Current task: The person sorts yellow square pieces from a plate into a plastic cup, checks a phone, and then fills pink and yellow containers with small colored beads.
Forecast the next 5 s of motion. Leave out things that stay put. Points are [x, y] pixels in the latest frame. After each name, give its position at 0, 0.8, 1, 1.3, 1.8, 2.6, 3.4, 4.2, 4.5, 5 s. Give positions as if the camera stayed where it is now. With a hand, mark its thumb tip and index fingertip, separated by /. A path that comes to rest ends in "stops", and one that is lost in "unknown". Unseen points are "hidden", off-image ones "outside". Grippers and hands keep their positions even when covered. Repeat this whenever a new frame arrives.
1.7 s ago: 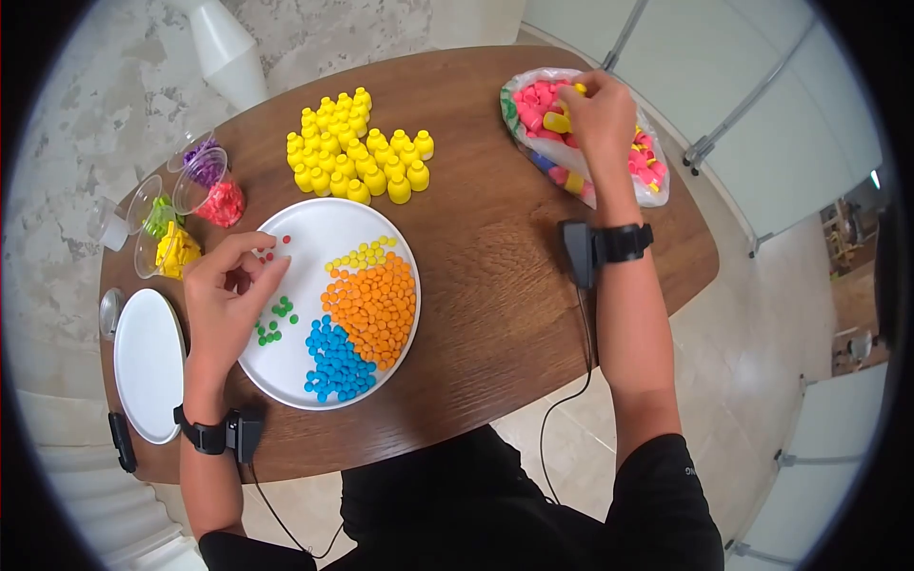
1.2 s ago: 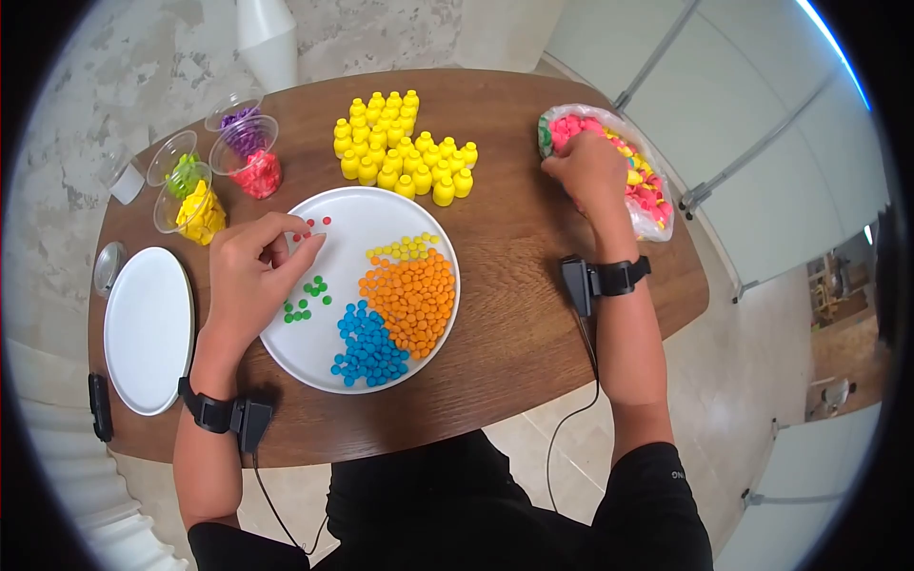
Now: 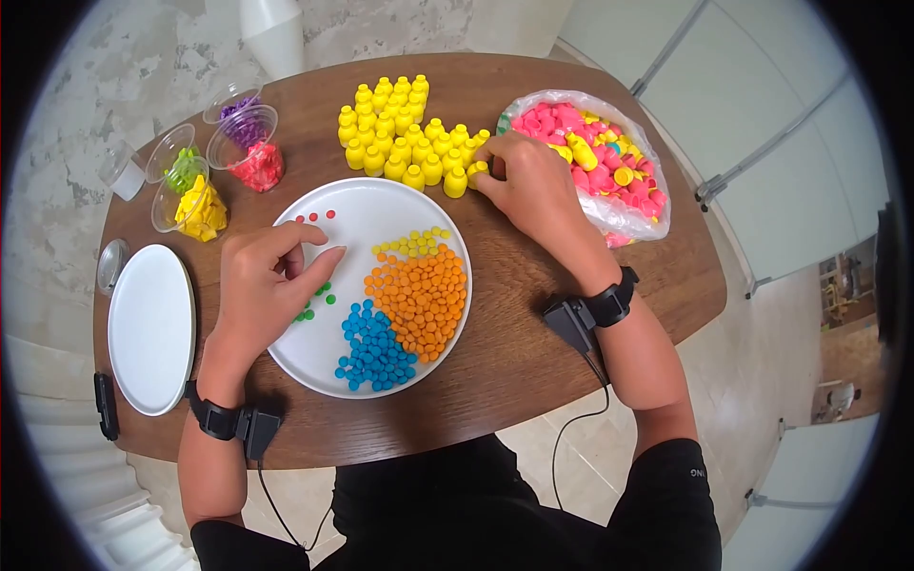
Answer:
small yellow plastic bottle: [477, 173] [378, 273] [380, 275] [385, 275] [376, 274] [300, 231] [363, 225] [393, 229] [439, 181] [438, 187]
left hand: [332, 254]/[321, 243] [373, 299]/[371, 253] [374, 306]/[375, 265] [381, 311]/[386, 261] [371, 305]/[378, 256] [298, 244]/[292, 221] [359, 247]/[359, 212] [383, 252]/[383, 211] [366, 258]/[362, 219] [388, 283]/[385, 235]
right hand: [482, 179]/[492, 165] [392, 276]/[387, 255] [392, 278]/[387, 257] [406, 273]/[395, 251] [403, 263]/[391, 241] [434, 199]/[437, 183] [416, 222]/[408, 211] [401, 230]/[403, 209] [446, 179]/[454, 173] [444, 184]/[454, 178]

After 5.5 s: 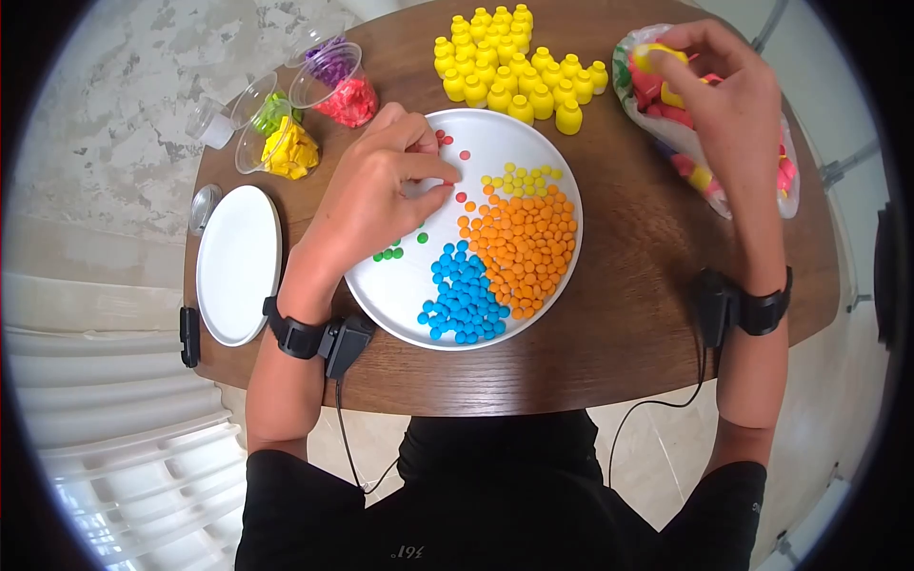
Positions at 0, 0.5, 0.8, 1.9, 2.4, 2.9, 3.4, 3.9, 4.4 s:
small yellow plastic bottle: [657, 59] [678, 95] stops
small yellow plastic bottle: [568, 117] [568, 117] [568, 117] [576, 127] [491, 194] [504, 194] [495, 184] [450, 223] [425, 279]
left hand: [440, 188]/[453, 174] [449, 195]/[474, 164] [447, 198]/[476, 165] [448, 179]/[447, 145] [489, 226]/[492, 175] [501, 235]/[486, 213] [500, 228]/[496, 197] [448, 262]/[461, 212] [413, 306]/[428, 265]
right hand: [656, 54]/[667, 47] [690, 74]/[700, 78] [695, 82]/[704, 85] [578, 124]/[586, 112] [507, 192]/[504, 173] [518, 178]/[510, 164] [514, 170]/[508, 162] [525, 146]/[517, 140] [529, 145]/[531, 136]

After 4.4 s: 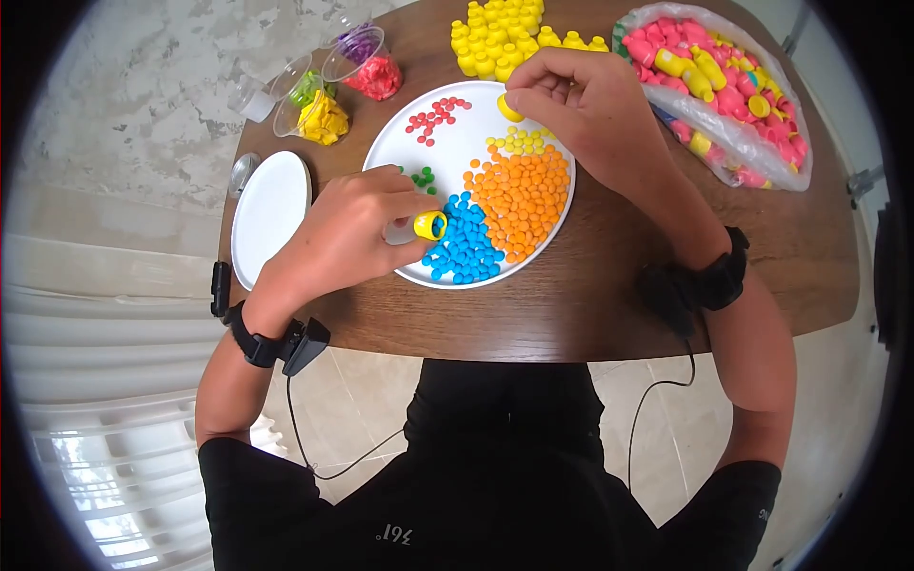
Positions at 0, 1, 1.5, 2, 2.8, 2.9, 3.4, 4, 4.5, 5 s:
small yellow plastic bottle: [430, 226] [438, 254] [425, 219] [423, 217] [490, 131] [488, 133] [488, 131] [670, 63] stops
left hand: [416, 247]/[432, 211] [411, 265]/[421, 236] [400, 223]/[412, 198] [391, 223]/[406, 196] [477, 152]/[472, 125] [471, 154]/[470, 122] [475, 153]/[460, 120] [433, 130]/[425, 102] [422, 133]/[413, 120] [448, 157]/[441, 117]
right hand: [514, 101]/[519, 96] [519, 107]/[527, 101] [524, 107]/[529, 100] [519, 104]/[519, 95] [501, 122]/[498, 111] [498, 127]/[493, 113] [470, 137]/[468, 117] [670, 28]/[680, 23] [514, 85]/[522, 73] [534, 63]/[544, 60]

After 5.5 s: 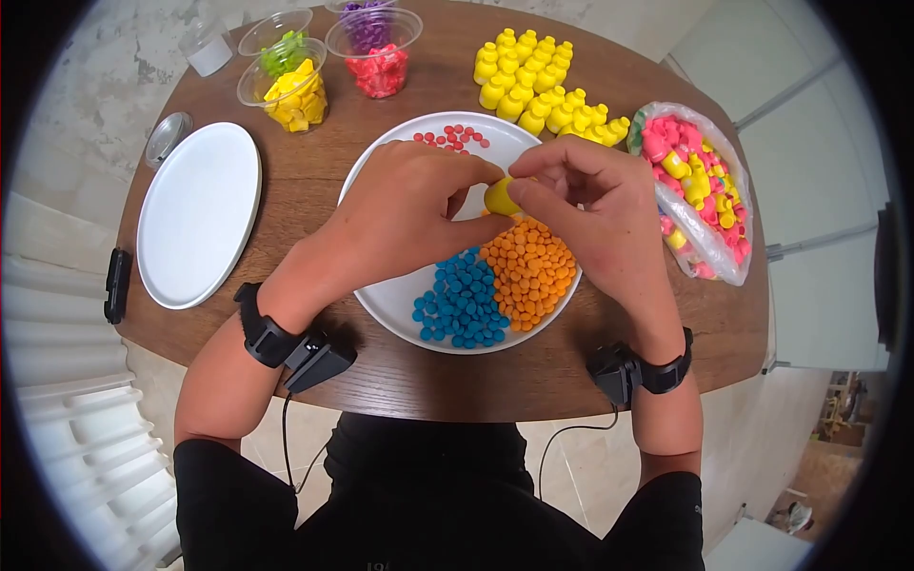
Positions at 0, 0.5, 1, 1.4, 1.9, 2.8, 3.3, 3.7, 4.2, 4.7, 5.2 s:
small yellow plastic bottle: [503, 197] [518, 206] [534, 206] [483, 245] [449, 288] [452, 334] [448, 318] [453, 326] [468, 308] [537, 216] [578, 167]
left hand: [495, 223]/[501, 179] [501, 233]/[503, 202] [501, 231]/[509, 194] [446, 262]/[458, 223] [410, 299]/[422, 256] [419, 342]/[409, 308] [416, 337]/[401, 295] [408, 334]/[415, 299] [409, 317]/[442, 277] [474, 218]/[470, 190] [507, 195]/[505, 165]
right hand: [517, 186]/[519, 178] [522, 186]/[521, 181] [542, 164]/[530, 163] [545, 150]/[545, 152] [552, 152]/[549, 154] [562, 153]/[562, 153] [576, 157]/[579, 147] [565, 156]/[561, 148] [559, 147]/[550, 143] [525, 184]/[508, 179] [526, 167]/[522, 161]

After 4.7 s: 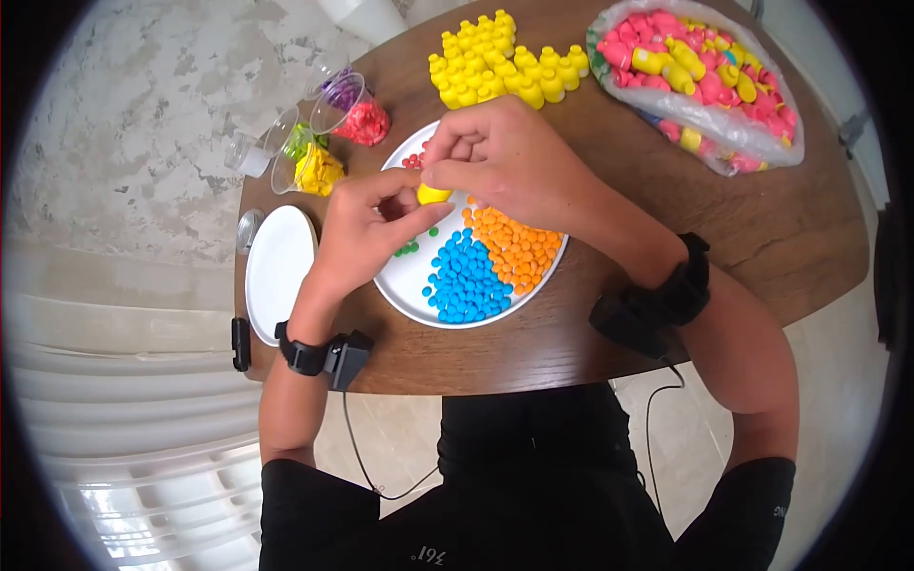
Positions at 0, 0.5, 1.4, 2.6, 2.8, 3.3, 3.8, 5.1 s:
small yellow plastic bottle: [434, 193] [450, 143] hidden hidden hidden hidden hidden hidden
small yellow plastic bottle: [551, 87] [551, 87] [536, 86] [440, 184] [445, 187] [439, 184] [393, 155] [401, 170]
left hand: [440, 211]/[433, 189] [457, 180]/[446, 157] [417, 174]/[408, 157] [464, 211]/[464, 167] [470, 218]/[472, 179] [469, 210]/[468, 177] [418, 168]/[419, 154] [417, 171]/[394, 178]
right hand: [433, 170]/[436, 170] [437, 155]/[445, 149] [547, 79]/[547, 60] [461, 172]/[454, 164] [455, 170]/[453, 167] [451, 164]/[449, 158] [467, 100]/[469, 102] [471, 120]/[476, 120]

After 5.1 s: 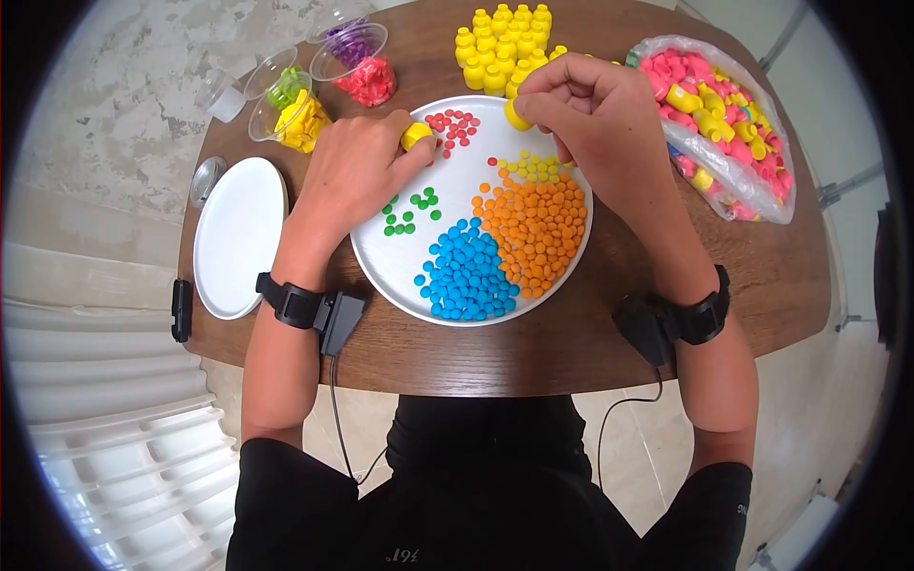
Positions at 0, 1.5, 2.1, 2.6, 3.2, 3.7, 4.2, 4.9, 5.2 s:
small yellow plastic bottle: [417, 138] [422, 137] [424, 124] [412, 115] [453, 133] [678, 67] hidden hidden hidden
small yellow plastic bottle: hidden [598, 85] [598, 85] [598, 85] [598, 85] [598, 85] [597, 85] [489, 161] [485, 171]
left hand: [431, 144]/[398, 147] [433, 146]/[404, 149] [427, 135]/[402, 144] [383, 94]/[412, 149] [428, 124]/[464, 155] [460, 133]/[479, 139] [476, 174]/[471, 168] [496, 202]/[490, 152] [494, 203]/[475, 189]
right hand: [526, 105]/[527, 107] [504, 200]/[481, 163] [494, 208]/[482, 173] [469, 125]/[465, 117] [474, 135]/[471, 122] [677, 49]/[678, 49] [600, 78]/[605, 68] [503, 155]/[499, 143] [488, 164]/[478, 152]

